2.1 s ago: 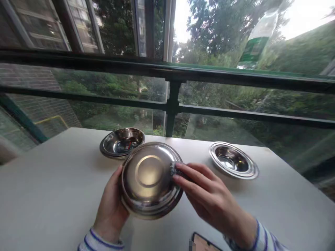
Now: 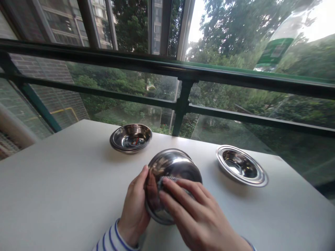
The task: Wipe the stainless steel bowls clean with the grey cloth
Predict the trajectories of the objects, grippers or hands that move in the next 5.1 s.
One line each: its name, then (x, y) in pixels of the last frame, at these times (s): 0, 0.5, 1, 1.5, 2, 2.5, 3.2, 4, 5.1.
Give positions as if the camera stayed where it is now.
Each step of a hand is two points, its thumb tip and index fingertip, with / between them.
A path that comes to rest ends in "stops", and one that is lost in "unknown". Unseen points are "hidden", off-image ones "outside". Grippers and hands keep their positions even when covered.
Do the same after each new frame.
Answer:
stainless steel bowl: (173, 186) (175, 190) (176, 193) (178, 193) (171, 185) (170, 186) (159, 177) (161, 182) (175, 196)
grey cloth: (172, 182) (178, 180) (184, 179) (190, 177) (184, 192) (184, 191) (176, 180) (182, 169) (195, 182)
right hand: (174, 208)/(162, 192) (186, 194)/(174, 179) (189, 187)/(177, 172) (181, 202)/(167, 186) (166, 214)/(155, 205) (164, 214)/(154, 202) (175, 208)/(164, 194) (187, 191)/(178, 176) (179, 204)/(168, 189)

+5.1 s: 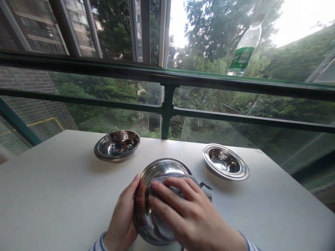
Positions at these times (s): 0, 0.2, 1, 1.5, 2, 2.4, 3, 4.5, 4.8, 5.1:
stainless steel bowl: (163, 201) (163, 199) (166, 198) (168, 197) (160, 195) (156, 191) (145, 182) (162, 193) (158, 192) (161, 196)
grey cloth: (179, 184) (178, 187) (174, 200) (177, 185) (177, 167) (174, 170) (167, 177) (171, 200) (172, 192) (167, 182)
right hand: (164, 208)/(153, 194) (182, 182)/(171, 170) (146, 228)/(139, 222) (161, 207)/(151, 193) (182, 180)/(170, 166) (183, 178)/(170, 165) (172, 198)/(158, 186) (142, 236)/(132, 227) (162, 218)/(153, 204) (168, 211)/(158, 196)

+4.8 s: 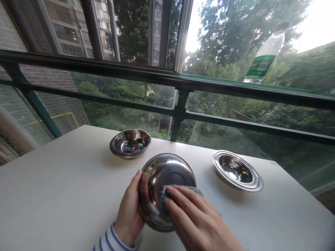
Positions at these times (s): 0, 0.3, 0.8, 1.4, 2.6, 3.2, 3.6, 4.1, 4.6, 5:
stainless steel bowl: (167, 192) (170, 197) (169, 196) (169, 198) (165, 198) (162, 195) (161, 193) (166, 199) (170, 201) (172, 202)
grey cloth: (184, 194) (179, 183) (182, 194) (190, 197) (177, 182) (173, 191) (175, 191) (176, 187) (187, 194) (188, 194)
left hand: (146, 171)/(153, 170) (150, 173)/(157, 172) (149, 174)/(156, 172) (150, 176)/(155, 177) (148, 175)/(155, 171) (143, 174)/(149, 171) (142, 175)/(146, 170) (147, 176)/(154, 176) (149, 179)/(154, 177) (152, 179)/(156, 178)
right hand: (174, 217)/(165, 203) (180, 212)/(169, 195) (175, 215)/(167, 199) (177, 214)/(168, 197) (182, 195)/(174, 182) (181, 207)/(171, 192) (182, 210)/(170, 198) (180, 204)/(170, 189) (171, 216)/(161, 199) (166, 217)/(157, 200)

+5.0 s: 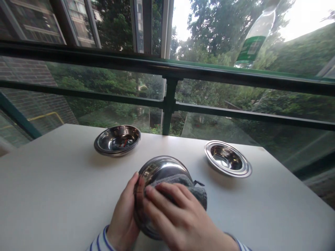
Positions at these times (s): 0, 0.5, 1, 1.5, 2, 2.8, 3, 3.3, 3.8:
stainless steel bowl: (164, 197) (166, 192) (162, 193) (158, 190) (156, 187) (158, 190) (163, 190) (161, 192) (160, 190)
grey cloth: (178, 188) (173, 191) (172, 185) (159, 177) (151, 183) (152, 182) (151, 178) (166, 166) (173, 164)
left hand: (143, 175)/(147, 175) (144, 177)/(147, 179) (142, 173)/(148, 173) (137, 172)/(144, 169) (135, 170)/(143, 168) (137, 171)/(145, 169) (142, 171)/(152, 170) (142, 171)/(150, 168) (141, 170)/(146, 169)
right hand: (155, 215)/(146, 198) (149, 224)/(139, 211) (162, 214)/(147, 196) (171, 203)/(153, 186) (169, 208)/(150, 192) (160, 214)/(146, 191) (160, 211)/(146, 190) (170, 192)/(160, 168) (179, 183)/(169, 160)

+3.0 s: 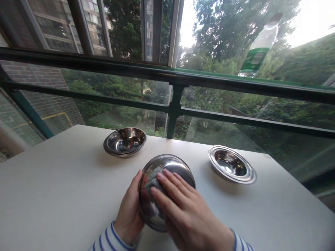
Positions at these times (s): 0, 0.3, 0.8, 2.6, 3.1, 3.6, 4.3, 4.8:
stainless steel bowl: (167, 192) (165, 194) (164, 192) (173, 196) (170, 195) (174, 195) (173, 198) (169, 194)
grey cloth: (157, 180) (171, 169) (178, 167) (172, 189) (165, 185) (166, 175) (172, 169) (159, 179)
left hand: (148, 172)/(157, 172) (147, 172)/(155, 169) (146, 171)/(151, 171) (148, 181)/(151, 176) (149, 176)/(157, 175) (153, 176)/(158, 176) (156, 177)/(161, 180) unknown
right hand: (165, 213)/(152, 190) (175, 194)/(166, 170) (184, 186)/(174, 163) (155, 227)/(142, 208) (161, 221)/(149, 198) (169, 210)/(158, 187) (180, 192)/(168, 174) (162, 219)/(151, 197)

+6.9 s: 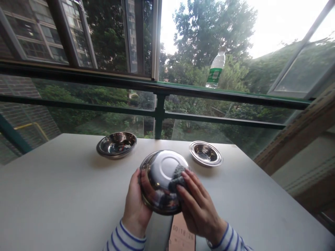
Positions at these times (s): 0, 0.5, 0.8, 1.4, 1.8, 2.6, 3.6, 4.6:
grey cloth: (178, 180) (165, 192) (157, 175) (163, 168) (171, 168) (185, 170) (149, 173) (175, 174)
left hand: (145, 168)/(154, 162) (149, 169)/(159, 168) (151, 172)/(157, 170) (154, 175)/(159, 192) (154, 174)/(156, 194) (138, 167)/(148, 166) (141, 171)/(149, 167) (141, 169)/(150, 166)
right hand: (183, 204)/(172, 189) (166, 217)/(152, 209) (161, 201)/(151, 185) (173, 184)/(162, 168) (179, 179)/(168, 165) (188, 161)/(180, 152) (148, 196)/(140, 173) (181, 188)/(175, 168)

